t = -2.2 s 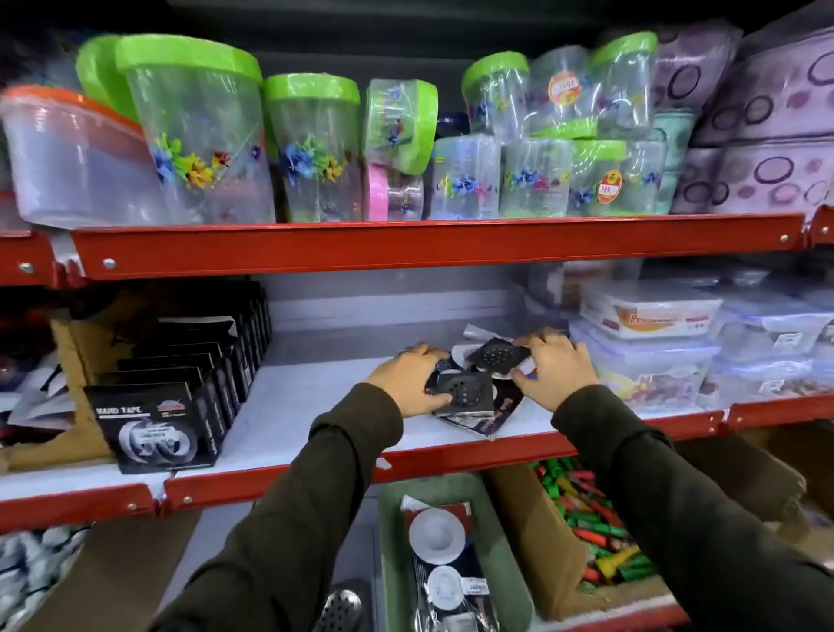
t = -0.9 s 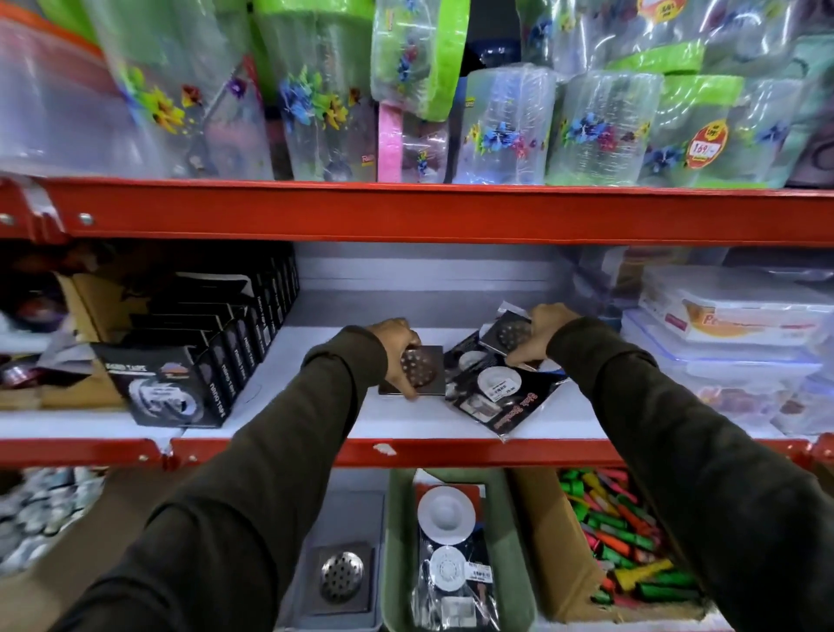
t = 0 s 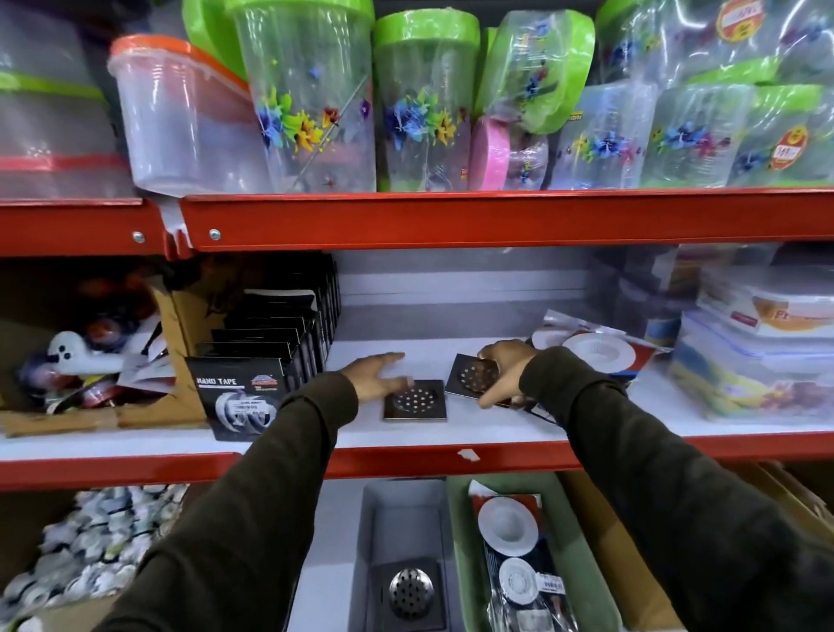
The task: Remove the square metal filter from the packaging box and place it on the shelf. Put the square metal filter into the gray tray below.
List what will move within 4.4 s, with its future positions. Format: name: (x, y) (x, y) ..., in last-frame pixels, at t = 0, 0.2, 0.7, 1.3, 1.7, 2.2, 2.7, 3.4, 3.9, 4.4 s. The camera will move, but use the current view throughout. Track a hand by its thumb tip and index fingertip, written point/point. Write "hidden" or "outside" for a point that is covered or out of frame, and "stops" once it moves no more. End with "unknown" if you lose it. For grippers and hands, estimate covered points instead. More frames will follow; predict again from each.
square metal drain filter: (474, 377) (434, 385) (408, 393) (438, 394) (438, 394) (438, 394) (438, 394) (438, 394) (438, 394) (409, 397)
round white filter package: (593, 362) (593, 362) (593, 362) (585, 370) (583, 376) (560, 355) (572, 368) (582, 378) stops
round white filter package: (547, 341) (547, 341) (547, 341) (547, 341) (573, 342) (587, 344) (606, 361) (654, 387) hidden hidden
left hand: (413, 382)/(401, 355) (369, 350)/(369, 333) (363, 354)/(361, 336) (457, 342)/(456, 333) (534, 367)/(524, 376) (518, 355)/(510, 357) (549, 389)/(530, 386) (560, 381)/(520, 379) (447, 366)/(433, 353) (372, 405)/(358, 371)
right hand: (478, 406)/(484, 371) (437, 409)/(442, 364) (412, 418)/(410, 373) (517, 357)/(521, 340) (613, 393)/(641, 390) (592, 369)/(600, 362) (607, 376)/(615, 377) (635, 387)/(642, 377) (504, 379)/(502, 355) (407, 424)/(415, 378)

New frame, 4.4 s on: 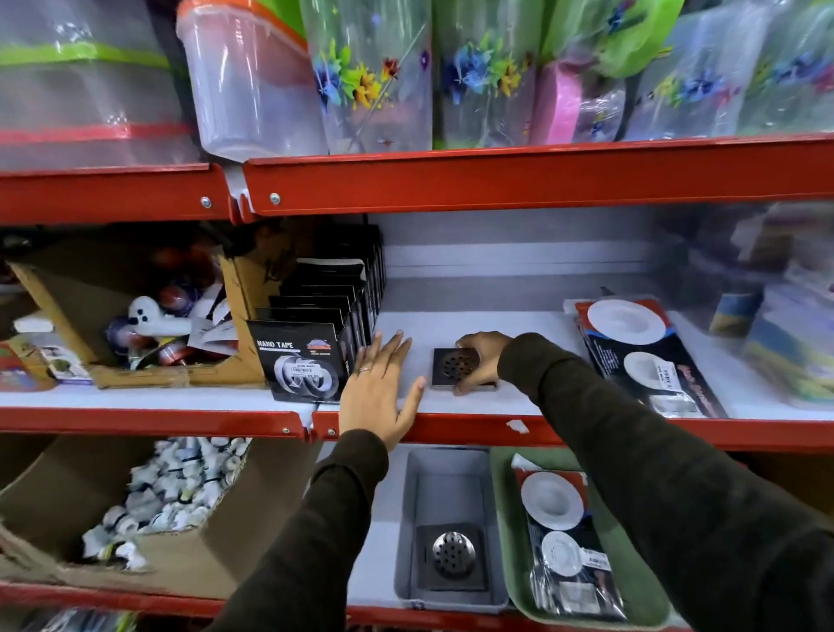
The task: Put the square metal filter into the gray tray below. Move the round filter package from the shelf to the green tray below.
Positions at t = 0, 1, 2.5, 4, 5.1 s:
square metal drain filter: (474, 372) (474, 372) (462, 369) (443, 546) (476, 560)
square metal drain filter: (457, 367) (454, 516) (444, 555) hidden hidden
left hand: (421, 374)/(406, 340) (413, 377)/(399, 333) (410, 375)/(395, 331) (405, 379)/(392, 331) (561, 337)/(554, 329)
right hand: (454, 394)/(461, 350) (454, 567)/(446, 485) (456, 368)/(463, 354) (449, 581)/(442, 510) (677, 364)/(676, 356)

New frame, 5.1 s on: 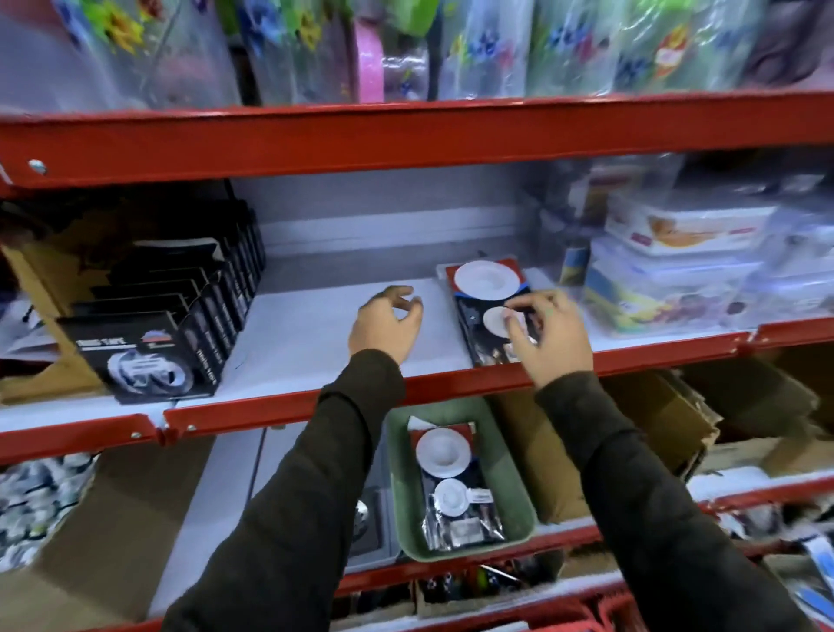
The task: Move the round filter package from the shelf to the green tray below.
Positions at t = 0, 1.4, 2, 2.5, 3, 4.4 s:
round white filter package: (495, 308) (513, 521) (456, 479) (488, 480) (488, 480) hidden
round white filter package: hidden (501, 314) (501, 314) (501, 314) (497, 308) (457, 469)
left hand: (417, 300)/(413, 293) (463, 573)/(465, 548) (431, 512)/(417, 505) (490, 373)/(508, 367) (466, 330)/(458, 336) (434, 513)/(426, 501)
right hand: (512, 313)/(513, 306) (579, 579)/(556, 552) (496, 505)/(502, 494) (547, 336)/(546, 326) (535, 324)/(535, 326) (505, 496)/(502, 472)

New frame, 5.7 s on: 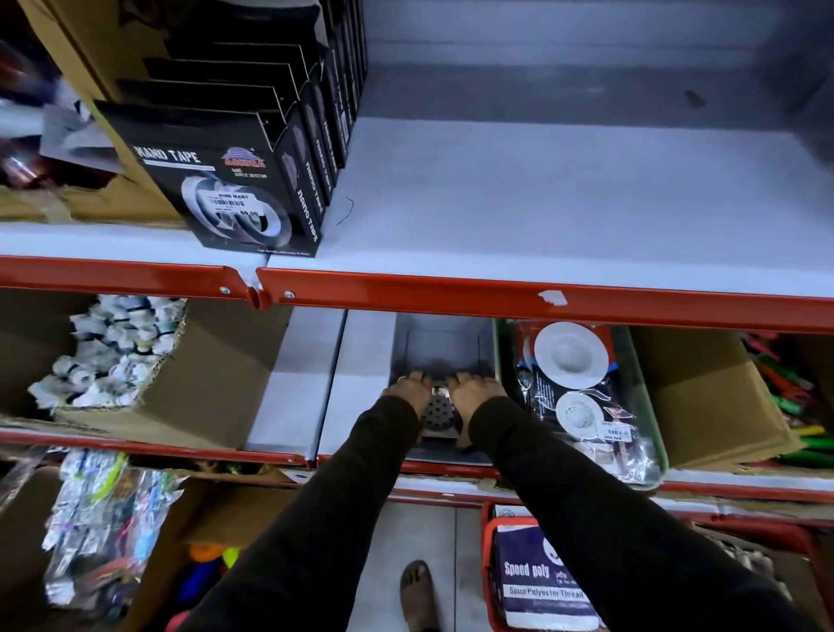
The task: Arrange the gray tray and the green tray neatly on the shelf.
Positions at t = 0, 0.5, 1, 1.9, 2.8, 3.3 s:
left hand: (419, 418)/(422, 380) (424, 394)/(409, 397) (426, 386)/(409, 380) (547, 388)/(513, 381) (504, 421)/(488, 376) (493, 495)/(482, 463)
right hand: (463, 407)/(456, 381) (458, 415)/(468, 395) (461, 417)/(470, 378) (580, 401)/(597, 396) (605, 426)/(624, 389) (566, 520)/(551, 477)

